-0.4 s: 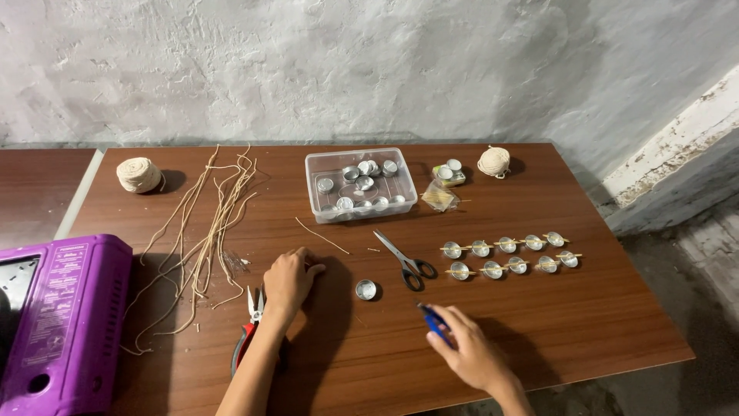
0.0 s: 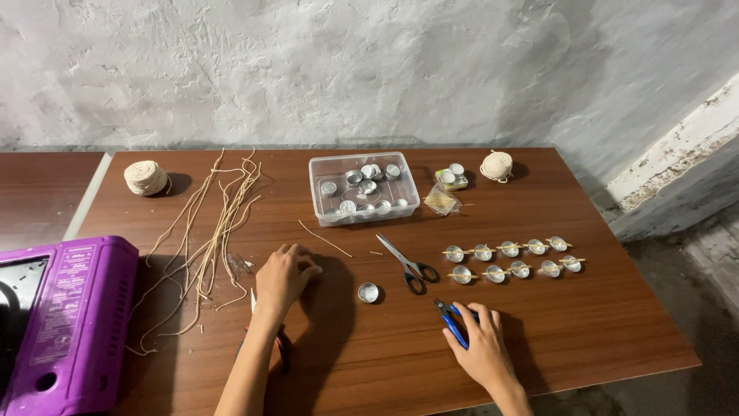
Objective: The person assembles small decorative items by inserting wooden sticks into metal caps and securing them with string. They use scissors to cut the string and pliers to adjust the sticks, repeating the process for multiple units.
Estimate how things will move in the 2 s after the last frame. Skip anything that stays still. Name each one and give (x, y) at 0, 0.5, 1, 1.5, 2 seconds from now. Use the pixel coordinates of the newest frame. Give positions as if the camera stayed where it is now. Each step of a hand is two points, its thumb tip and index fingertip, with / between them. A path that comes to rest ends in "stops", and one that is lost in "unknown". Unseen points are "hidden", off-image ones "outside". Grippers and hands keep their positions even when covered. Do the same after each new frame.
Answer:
left hand: (320, 269)/(305, 257) (311, 275)/(296, 263) (308, 262)/(291, 250) (324, 259)/(313, 258) (329, 260)/(314, 259)
right hand: (446, 332)/(456, 305) (365, 331)/(372, 319) stops

